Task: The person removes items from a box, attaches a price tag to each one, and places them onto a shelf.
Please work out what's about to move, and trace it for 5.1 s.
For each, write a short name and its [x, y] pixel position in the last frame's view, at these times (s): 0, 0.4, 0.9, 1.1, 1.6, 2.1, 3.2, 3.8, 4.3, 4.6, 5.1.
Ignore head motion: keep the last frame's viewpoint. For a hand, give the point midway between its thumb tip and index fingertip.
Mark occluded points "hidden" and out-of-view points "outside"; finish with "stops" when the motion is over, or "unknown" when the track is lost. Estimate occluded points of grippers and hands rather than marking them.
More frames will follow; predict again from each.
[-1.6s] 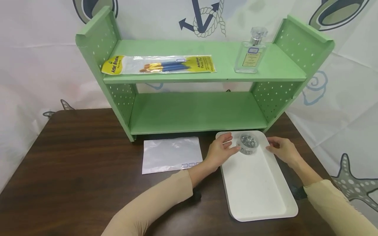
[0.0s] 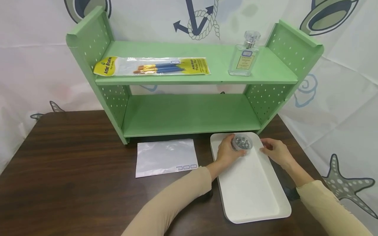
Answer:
small clear round jar of metal pins: [242, 144] [242, 143] [242, 143] [242, 144] [242, 145] [242, 146] [202, 160] [178, 184] [176, 186] stops
left hand: [235, 142] [235, 142] [235, 143] [236, 143] [237, 144] [237, 144] [195, 158] [170, 183] [168, 186] stops

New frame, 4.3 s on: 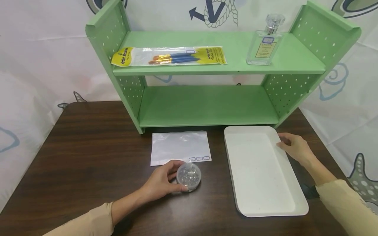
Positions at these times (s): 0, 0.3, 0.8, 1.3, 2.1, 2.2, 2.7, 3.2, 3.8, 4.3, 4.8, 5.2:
left hand: [181, 176] [181, 176] [181, 177] [181, 177] [181, 176] [181, 176] [179, 169] [150, 140] [147, 138] [148, 140] stops

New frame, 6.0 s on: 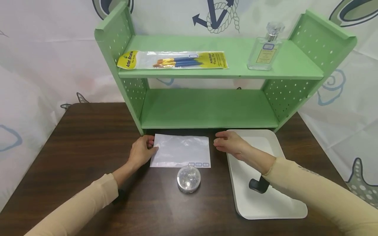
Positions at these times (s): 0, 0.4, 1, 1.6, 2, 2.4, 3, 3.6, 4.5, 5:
white glossy sticker backing sheet: [181, 151] [181, 151] [179, 153] [179, 147] [181, 142] [181, 131] [187, 129] [187, 132] [189, 133] [189, 135]
small blue-bordered price sticker: [191, 165] [191, 165] [189, 167] [189, 163] [193, 157] [195, 143] [202, 141] [204, 143] [206, 145] [206, 145]
left hand: [151, 143] [151, 143] [150, 143] [147, 139] [148, 133] [147, 129] [151, 129] [153, 131] stops
right hand: [211, 138] [204, 141] [203, 142] [204, 137] [207, 130] [214, 137] [199, 143] [198, 144] stops

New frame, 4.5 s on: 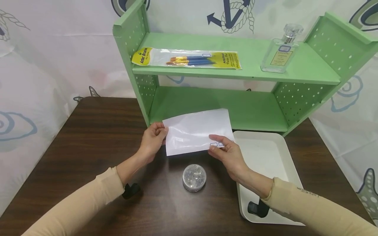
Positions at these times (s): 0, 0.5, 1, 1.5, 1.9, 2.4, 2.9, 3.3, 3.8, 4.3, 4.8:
white glossy sticker backing sheet: [198, 132] [198, 133] [199, 132] [198, 131] [191, 131] [184, 140] [187, 147] stops
small blue-bordered price sticker: [214, 145] [214, 145] [215, 146] [214, 144] [212, 148] [219, 146] [217, 146] [213, 147] [210, 154] [205, 168] [198, 186]
left hand: [163, 128] [163, 128] [163, 129] [162, 130] [156, 131] [151, 136] [157, 136] [156, 135] [198, 152] [197, 167] [188, 185]
right hand: [205, 143] [205, 146] [206, 146] [209, 144] [210, 148] [216, 147] [213, 147] [211, 149] [209, 155] [204, 169] [197, 185]

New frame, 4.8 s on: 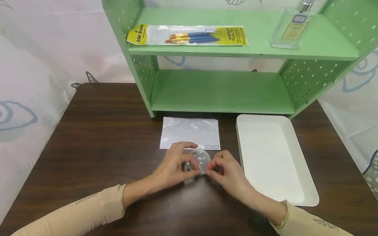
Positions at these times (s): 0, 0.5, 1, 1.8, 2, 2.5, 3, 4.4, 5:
small clear round jar of metal pins: [199, 163] [198, 163] [198, 160] [197, 155] stops
left hand: [192, 172] [190, 179] [190, 175] [189, 169] [189, 169] [189, 169] [188, 168] [160, 127] [136, 83]
right hand: [202, 172] [200, 178] [199, 173] [199, 168] [199, 168] [198, 163] [198, 154] stops

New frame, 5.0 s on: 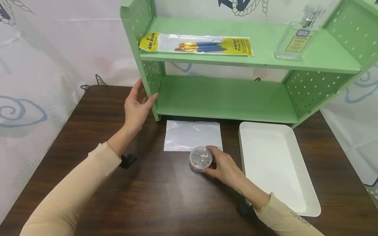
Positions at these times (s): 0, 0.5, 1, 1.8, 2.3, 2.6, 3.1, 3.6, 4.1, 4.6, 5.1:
small clear round jar of metal pins: [201, 159] [200, 159] [201, 161] [201, 165] [212, 153] [219, 138] [219, 121] [217, 110] [215, 105] [213, 104] [212, 104]
small blue-bordered price sticker: hidden hidden hidden hidden [203, 159] [210, 140] [211, 122] [211, 112] [210, 108] stops
right hand: [200, 159] [200, 159] [199, 161] [200, 164] [212, 154] [220, 139] [220, 121] [217, 110] [215, 104] [212, 104] [210, 103]

